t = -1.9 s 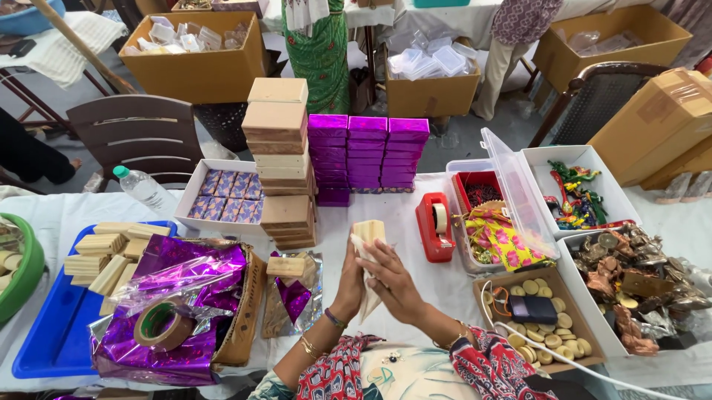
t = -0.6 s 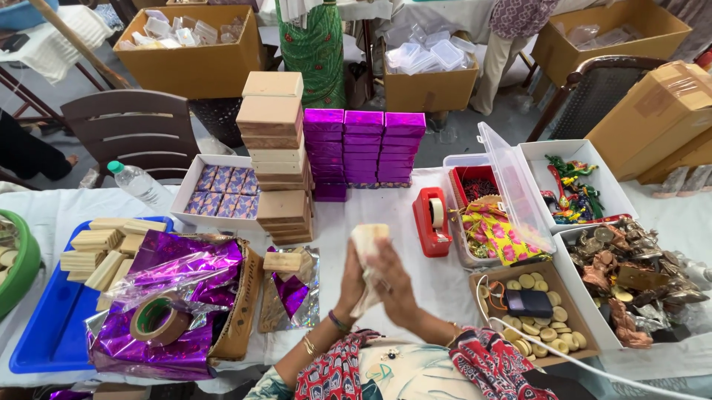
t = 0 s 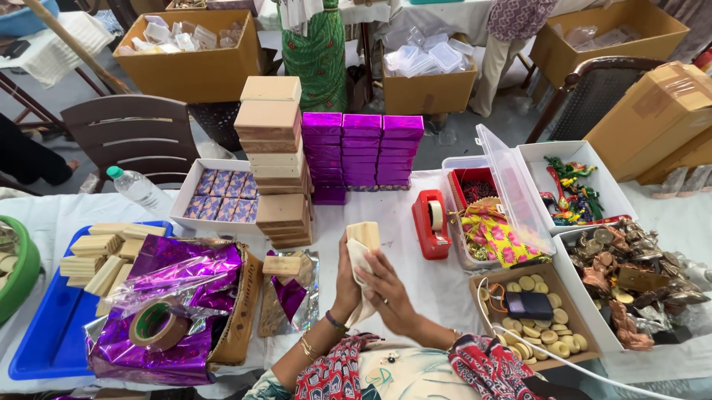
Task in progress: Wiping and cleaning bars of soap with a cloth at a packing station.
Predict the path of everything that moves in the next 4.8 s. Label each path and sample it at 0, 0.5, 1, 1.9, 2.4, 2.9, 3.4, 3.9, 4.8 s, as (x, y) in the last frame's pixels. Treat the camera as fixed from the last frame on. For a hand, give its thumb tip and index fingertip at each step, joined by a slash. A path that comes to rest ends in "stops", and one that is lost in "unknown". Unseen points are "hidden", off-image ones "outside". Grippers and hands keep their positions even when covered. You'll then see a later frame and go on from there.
pale cream soap bar: (364, 239) (368, 242) (365, 247) (353, 235) (382, 268) (381, 270) (384, 275) (384, 273) (373, 249)
white wiping cloth: (362, 273) (366, 272) (380, 242) (364, 254) (386, 216) (386, 217) (389, 220) (371, 231) (383, 218)
left hand: (353, 250)/(354, 230) (359, 255)/(358, 234) (369, 257)/(361, 233) (340, 251)/(335, 220) (368, 263)/(366, 233) (371, 264)/(365, 232) (372, 264)/(370, 235) (381, 266)/(369, 241) (360, 248)/(363, 228)
right hand: (370, 284)/(362, 262) (367, 281)/(361, 258) (378, 258)/(379, 233) (367, 279)/(356, 255) (382, 232)/(378, 215) (382, 234)/(379, 216) (386, 239)/(383, 220) (385, 239)/(384, 221) (399, 253)/(394, 238)

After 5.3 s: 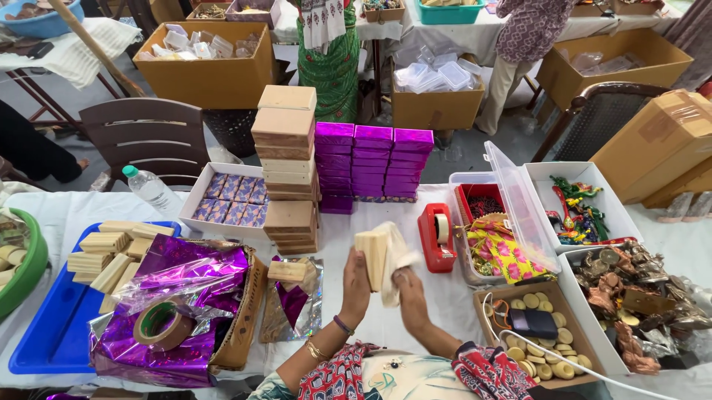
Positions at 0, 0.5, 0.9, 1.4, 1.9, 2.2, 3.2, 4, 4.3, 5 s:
pale cream soap bar: (372, 256) (383, 272) (381, 265) (397, 295) (375, 274) (375, 290) (341, 244) (359, 262) (362, 259) (353, 236)
white wiping cloth: (397, 258) (403, 263) (401, 269) (413, 270) (390, 279) (379, 246) (349, 252) (358, 238) (361, 236) (343, 269)
left hand: (359, 254)/(372, 245) (385, 261)/(374, 243) (383, 262)/(388, 262) (383, 277)/(401, 273) (364, 268)/(383, 266) (358, 266)/(376, 265) (330, 241)/(352, 243) (344, 242)/(366, 242) (347, 238)/(370, 243) (337, 232)/(359, 231)
right hand: (399, 271)/(391, 270) (395, 266)/(395, 263) (390, 276)/(394, 260) (407, 290)/(408, 273) (392, 300)/(383, 280) (378, 275)/(368, 256) (350, 272)/(345, 252) (365, 257)/(359, 230) (369, 251)/(358, 224) (355, 269)/(346, 245)

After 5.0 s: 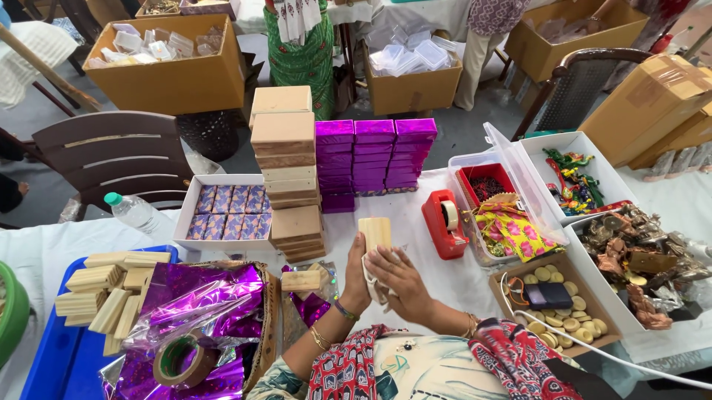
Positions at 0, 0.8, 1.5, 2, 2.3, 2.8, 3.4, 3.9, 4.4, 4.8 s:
pale cream soap bar: (375, 240) (377, 242) (392, 268) (375, 254) (390, 265) (386, 254) (374, 249) (395, 275) (389, 263) (399, 276)
white wiping cloth: (374, 278) (385, 274) (401, 240) (387, 250) (392, 225) (396, 231) (368, 287) (383, 315) (409, 364) (411, 235)
left hand: (359, 238)/(379, 233) (364, 240)/(385, 235) (375, 252)/(392, 248) (361, 245)/(381, 241) (371, 250)/(385, 242) (375, 243)/(392, 239) (360, 253)/(376, 248) (380, 260)/(398, 261) (389, 258)/(389, 249) (386, 253)/(392, 234)
right hand: (385, 276)/(374, 252) (393, 265)/(385, 240) (403, 242)/(398, 220) (393, 254)/(386, 227) (393, 240)/(389, 215) (396, 241)/(397, 216) (377, 276)/(368, 253) outside (443, 388)/(430, 380) (402, 257)/(401, 248)

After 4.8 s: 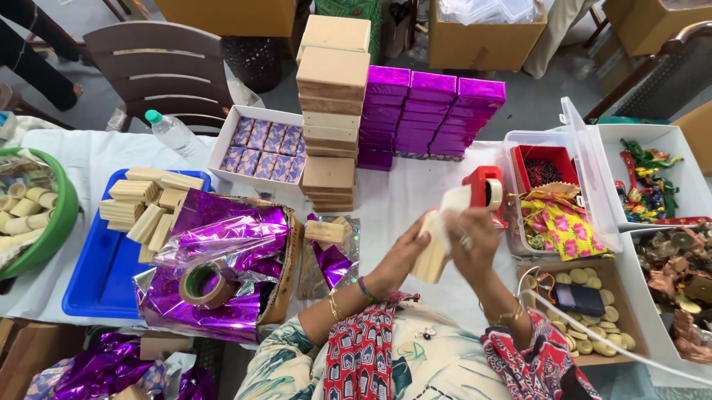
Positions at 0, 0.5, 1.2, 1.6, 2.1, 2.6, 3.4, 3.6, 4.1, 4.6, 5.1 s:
pale cream soap bar: (432, 251) (423, 230) (431, 238) (430, 233) (415, 212) (418, 214) (415, 215) (430, 241) (422, 217) (416, 212) (406, 199)
white wiping cloth: (454, 211) (443, 209) (450, 206) (446, 201) (425, 236) (425, 244) (424, 244) (439, 210) (431, 218) (423, 229) (417, 220)
left hand: (423, 226)/(433, 206) (414, 214)/(430, 212) (422, 219)/(439, 225) (421, 215)/(437, 219) (411, 206)/(425, 211) (412, 206)/(428, 210) (410, 209)/(429, 213) (421, 218)/(438, 220) (421, 216)/(430, 213) (417, 212)/(423, 207) (408, 196)/(413, 195)
right hand: (439, 232)/(441, 224) (434, 215)/(440, 216) (436, 218)/(442, 223) (436, 212)/(440, 214) (427, 228)/(432, 229) (425, 231)/(430, 233) (421, 237)/(427, 234) (442, 208)/(438, 200) (442, 211)/(446, 184) (437, 213)/(435, 188) (412, 238)/(422, 205)

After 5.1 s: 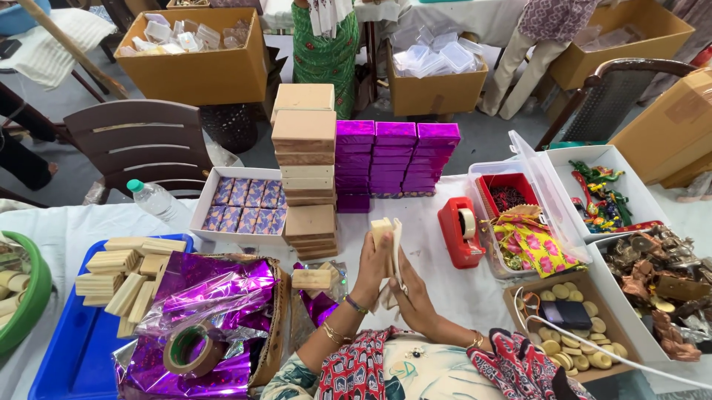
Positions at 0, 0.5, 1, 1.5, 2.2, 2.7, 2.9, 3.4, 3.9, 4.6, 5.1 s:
pale cream soap bar: (383, 239) (379, 246) (385, 257) (387, 251) (415, 265) (400, 272) (398, 271) (393, 268) (389, 266) (384, 269) (395, 265)
white wiping cloth: (395, 258) (392, 257) (386, 249) (399, 276) (428, 248) (401, 255) (398, 262) (414, 252) (445, 232) (500, 239) (492, 249)
left hand: (384, 236)/(389, 235) (383, 242)/(391, 237) (386, 252)/(392, 240) (390, 246)/(389, 236) (423, 281)/(419, 264) (415, 278)/(410, 262) (412, 281)/(405, 256) (401, 254)/(405, 245) (392, 269)/(385, 261) (387, 276)/(378, 267) (397, 275)/(390, 257)
right hand: (392, 276)/(398, 243) (398, 268)/(395, 235) (397, 261)/(391, 231) (407, 262)/(401, 242) (424, 240)/(432, 251) (402, 247)/(393, 230) (389, 266)/(380, 248) (425, 248)/(414, 228) (459, 209)/(455, 207) (478, 263)/(503, 258) (481, 259)/(501, 258)

